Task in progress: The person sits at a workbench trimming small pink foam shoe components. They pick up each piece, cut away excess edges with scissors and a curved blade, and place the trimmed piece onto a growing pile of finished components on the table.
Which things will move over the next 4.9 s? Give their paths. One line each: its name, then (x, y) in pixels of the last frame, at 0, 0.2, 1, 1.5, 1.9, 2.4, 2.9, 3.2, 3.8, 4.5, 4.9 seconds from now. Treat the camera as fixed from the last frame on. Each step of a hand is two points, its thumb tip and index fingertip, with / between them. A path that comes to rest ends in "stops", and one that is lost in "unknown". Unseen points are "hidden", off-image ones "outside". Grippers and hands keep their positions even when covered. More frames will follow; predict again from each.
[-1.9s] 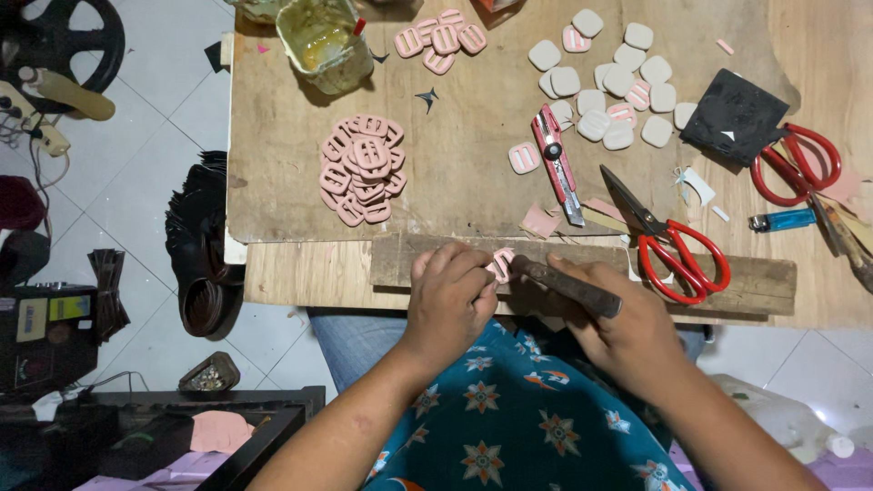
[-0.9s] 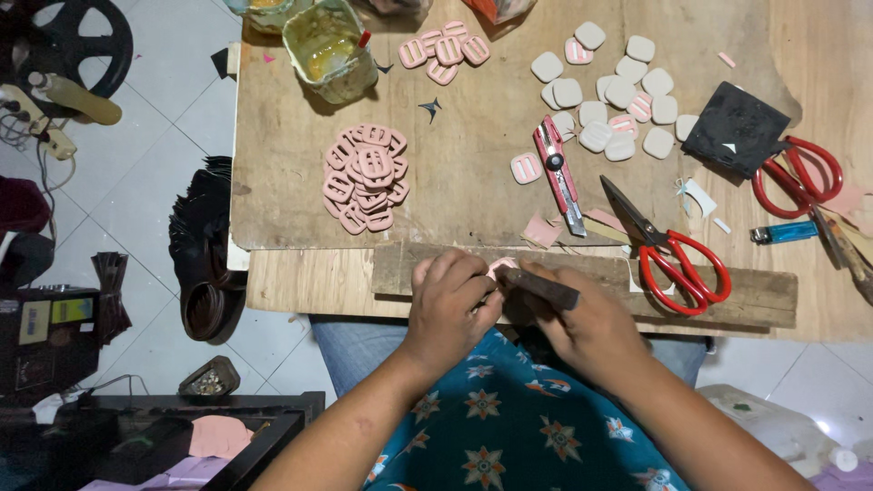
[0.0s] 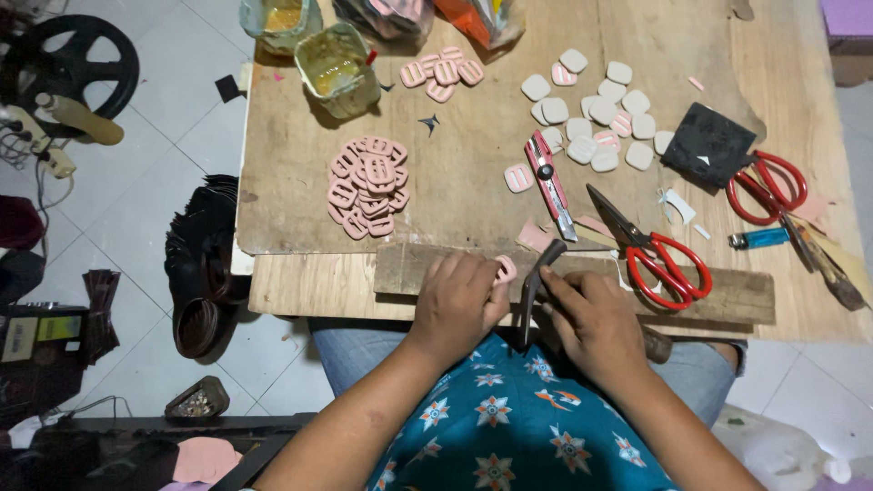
dark cobbler's hammer with wooden handle: (559, 308) (561, 310) (562, 306) (559, 305) (554, 308) (576, 299) stops
red-handled scissors: (644, 250) (644, 250) (644, 250) (644, 250) (644, 250) (644, 250) (632, 245) (640, 320) (597, 342) (571, 339) (565, 337)
pink slotted buckle piece: (503, 269) (450, 229) hidden hidden hidden hidden hidden hidden hidden hidden hidden
pink covered buckle piece: hidden hidden hidden hidden hidden (475, 237) (511, 248) (506, 240) (524, 250) (515, 246) (513, 244)
left hand: (501, 288)/(496, 273) (443, 236)/(444, 219) (392, 139)/(384, 124) (479, 100)/(481, 81) (475, 89)/(474, 81) (471, 240)/(468, 227) (498, 250)/(499, 233) (493, 241)/(494, 227) (505, 246)/(513, 232) (500, 250)/(502, 237) (498, 251)/(501, 238)
right hand: (549, 311)/(542, 271) (546, 312)/(544, 271) (538, 315)/(532, 276) (529, 324)/(522, 287) (522, 324)/(516, 290) (573, 294)/(571, 268) (635, 273)/(654, 250) (616, 347)/(637, 298) (602, 371)/(561, 356) (566, 364)/(545, 355) (561, 365)/(545, 359)

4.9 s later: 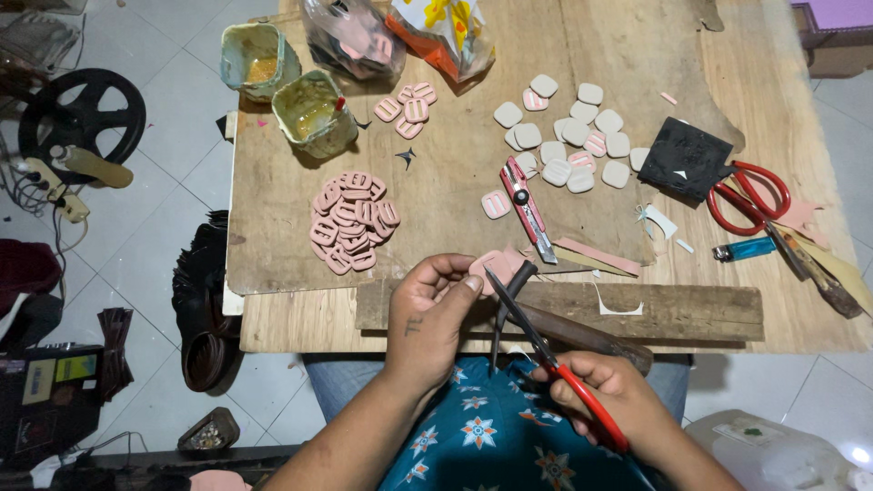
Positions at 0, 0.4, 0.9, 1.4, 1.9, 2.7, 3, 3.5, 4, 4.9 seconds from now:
pink covered buckle piece: (491, 271) (490, 268) (486, 282) (482, 281) (475, 267) (477, 279) (475, 279) (478, 274) (472, 269) (477, 280)
left hand: (475, 279)/(479, 265) (472, 272)/(475, 257) (469, 278)/(480, 264) (466, 277)/(477, 263) (466, 277)/(469, 257) (468, 283)/(471, 274) (466, 282)/(470, 275) (469, 277)/(469, 257) (457, 275)/(462, 251) (453, 270)/(466, 280)
right hand: (553, 388)/(539, 381) (551, 391)/(538, 381) (570, 385)/(547, 382) (554, 388)/(550, 385) (555, 395)/(558, 387) (540, 396)/(548, 362) (542, 394)/(552, 362) (536, 396)/(552, 365) (539, 393)/(554, 362) (546, 391)/(556, 360)

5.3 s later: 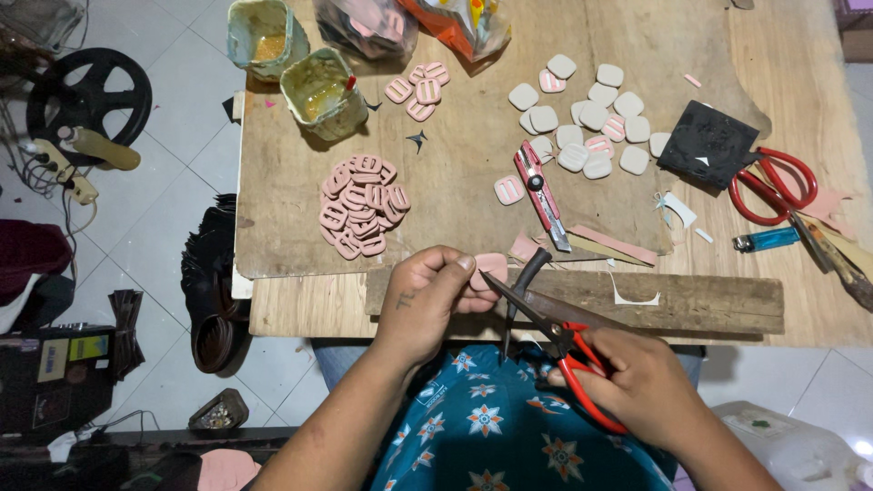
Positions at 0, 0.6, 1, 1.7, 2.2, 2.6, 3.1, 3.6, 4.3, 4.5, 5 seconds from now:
red-handled scissors: (559, 341) (569, 352) (574, 353) (564, 346) (560, 347) (556, 346) (558, 348) (573, 356) (567, 353) (576, 356) (571, 359)
left hand: (466, 259)/(478, 272) (474, 269)/(477, 246) (471, 259)/(483, 262) (475, 261)/(486, 265) (475, 262)/(487, 261) (473, 262)/(488, 261) (473, 262)/(487, 264) (472, 263)/(485, 270) (475, 265)/(486, 273) (479, 269)/(474, 249) (468, 258)/(479, 263)
right hand: (557, 379)/(585, 357) (564, 385)/(568, 373) (569, 383)/(557, 363) (566, 366)/(546, 364) (559, 371)/(544, 365) (558, 369)/(545, 365) (557, 375)/(559, 375) (577, 377)/(556, 372) (565, 384)/(565, 382) (578, 387)/(562, 372) (571, 387)/(554, 372)

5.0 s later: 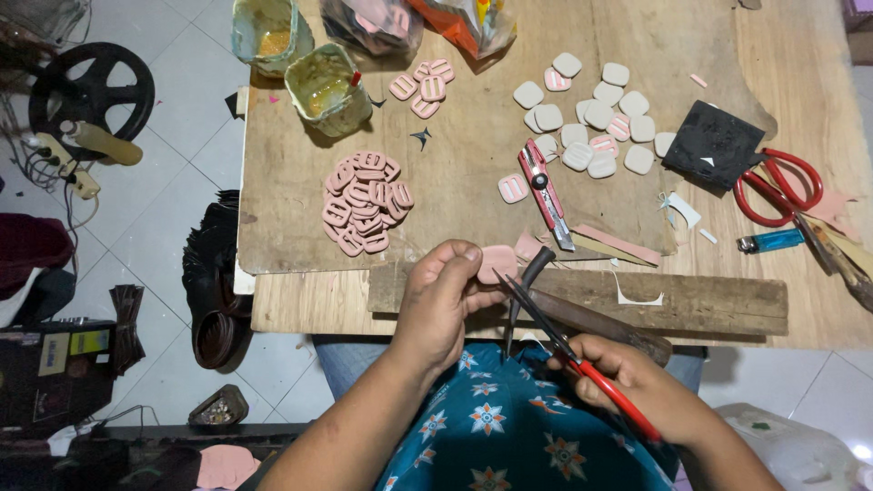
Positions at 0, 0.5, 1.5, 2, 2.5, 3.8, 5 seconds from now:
red-handled scissors: (573, 359) (577, 351) (559, 343) (557, 343) (555, 344) (560, 344) (648, 263)
pink covered buckle piece: (496, 263) (487, 262) (488, 268) (486, 270) (490, 264) (487, 274) (474, 271)
left hand: (471, 256)/(482, 261) (479, 264)/(483, 257) (480, 272)/(483, 263) (477, 275)/(481, 265) (474, 264)/(485, 260) (465, 260)/(482, 279) (462, 280)/(463, 258)
right hand: (573, 387)/(556, 372) (570, 378)/(568, 366) (553, 379)/(566, 358) (556, 383)/(572, 345) (546, 384)/(583, 364) (555, 380)/(593, 362) (564, 336)/(573, 298)

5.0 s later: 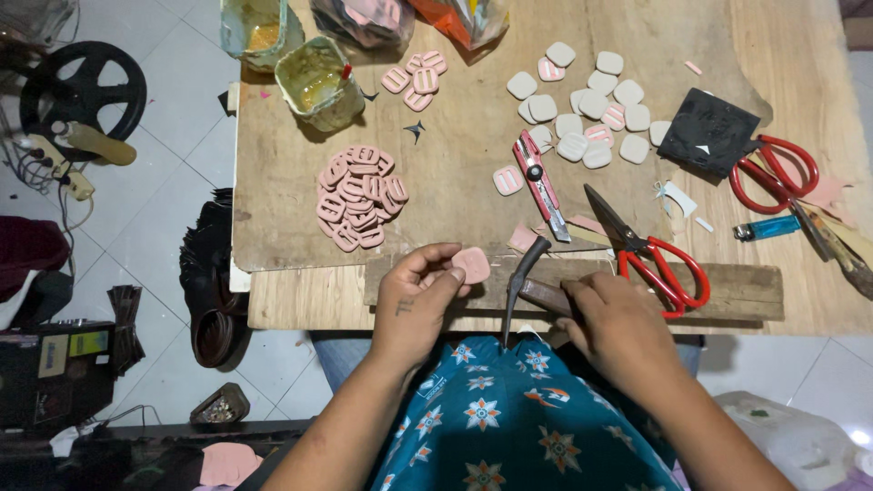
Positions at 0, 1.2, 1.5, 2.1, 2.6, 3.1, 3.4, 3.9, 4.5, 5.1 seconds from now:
dark cobbler's hammer with wooden handle: (552, 300) (576, 363) (564, 359) (603, 313) (552, 367) (588, 373) (583, 369) (586, 287) (552, 283) (538, 306)
pink covered buckle piece: (471, 265) (512, 308) (505, 304) (526, 306) (509, 285) (517, 320) (518, 321) (497, 280) stops
left hand: (459, 274)/(460, 252) (495, 305)/(500, 297) (492, 304)/(498, 289) (519, 316)/(519, 295) (499, 290)/(503, 283) (497, 313)/(505, 311) (501, 317)/(508, 317) (494, 312)/(500, 294) (492, 306)/(491, 294) (502, 308)/(488, 255)
right hand: (562, 327)/(570, 289) (531, 361)/(540, 343) (531, 360)/(543, 346) (551, 317)/(547, 298) (521, 364)/(525, 341) (528, 371)/(553, 362) (519, 371)/(548, 363) (568, 314)/(579, 293) (531, 305)/(542, 305) (525, 320)/(521, 290)

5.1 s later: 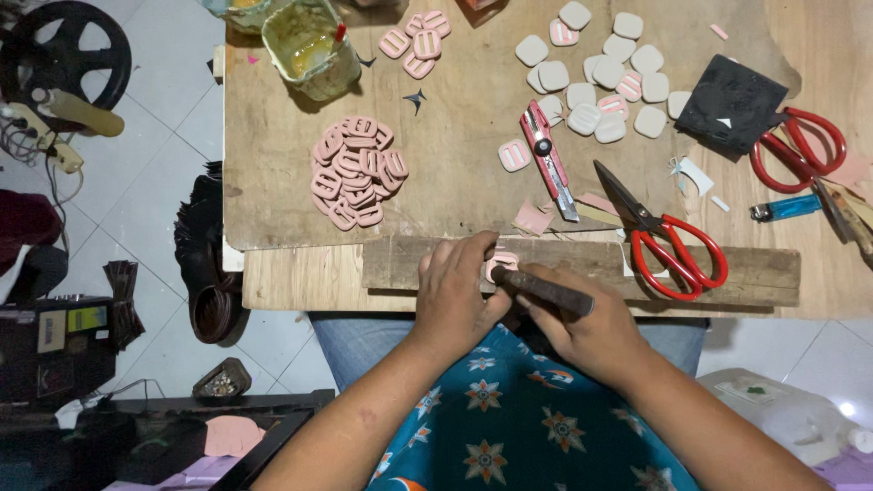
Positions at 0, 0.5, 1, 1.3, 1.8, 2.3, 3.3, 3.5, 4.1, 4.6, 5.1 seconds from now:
dark cobbler's hammer with wooden handle: (543, 289) (586, 275) (566, 269) (544, 283) (563, 284) (619, 319) (568, 347) (567, 357) (571, 351) (582, 345) (565, 344)
pink covered buckle piece: (502, 263) (501, 266) (503, 260) (501, 259) (501, 266) (497, 266) (515, 291) (503, 277) (520, 293) (502, 271) (509, 273)
left hand: (506, 289)/(492, 235) (480, 283)/(502, 243) (509, 288)/(506, 277) (505, 289)/(499, 275) (503, 288)/(492, 254) (486, 270)/(492, 241) (510, 294)/(519, 272) (498, 285)/(501, 265) (511, 297)/(526, 289) (488, 269)/(495, 259) (496, 274)/(506, 256)
right hand: (529, 303)/(525, 272) (573, 294)/(561, 281) (555, 290)/(550, 277) (541, 304)/(531, 261) (562, 308)/(551, 267) (586, 332)/(582, 296) (551, 347)/(546, 297) (545, 364)/(541, 308) (548, 343)/(537, 303) (554, 345)/(554, 296) (545, 347)/(543, 293)

